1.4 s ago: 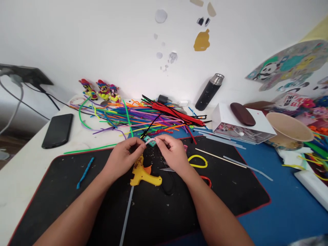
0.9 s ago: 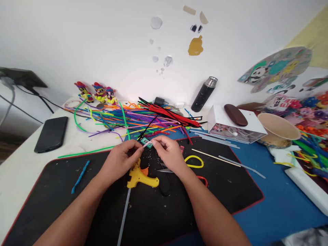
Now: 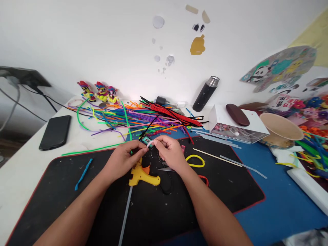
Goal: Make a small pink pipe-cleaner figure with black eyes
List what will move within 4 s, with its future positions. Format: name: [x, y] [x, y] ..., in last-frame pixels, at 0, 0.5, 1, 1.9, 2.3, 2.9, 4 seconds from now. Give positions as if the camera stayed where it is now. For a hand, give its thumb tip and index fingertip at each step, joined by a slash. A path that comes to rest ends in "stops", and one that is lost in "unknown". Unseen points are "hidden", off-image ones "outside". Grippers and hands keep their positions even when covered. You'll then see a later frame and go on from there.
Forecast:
short pale pink pipe cleaner: [150, 144] [146, 145] [150, 154] [143, 145] [142, 145] [147, 147] [117, 126]
scissors with yellow and red handles: [189, 167] [189, 167] [189, 167] [186, 171] [185, 176] [185, 185] [140, 141]
left hand: [148, 149]/[147, 154] [145, 145]/[143, 150] [150, 156]/[148, 157] [145, 147]/[142, 148] [144, 147]/[141, 148] [146, 150]/[145, 151] [118, 128]/[120, 129]
right hand: [152, 140]/[153, 145] [149, 146]/[147, 149] [156, 155]/[155, 158] [196, 177]/[188, 166] [194, 188]/[189, 173] [192, 201]/[187, 180] [140, 147]/[140, 141]

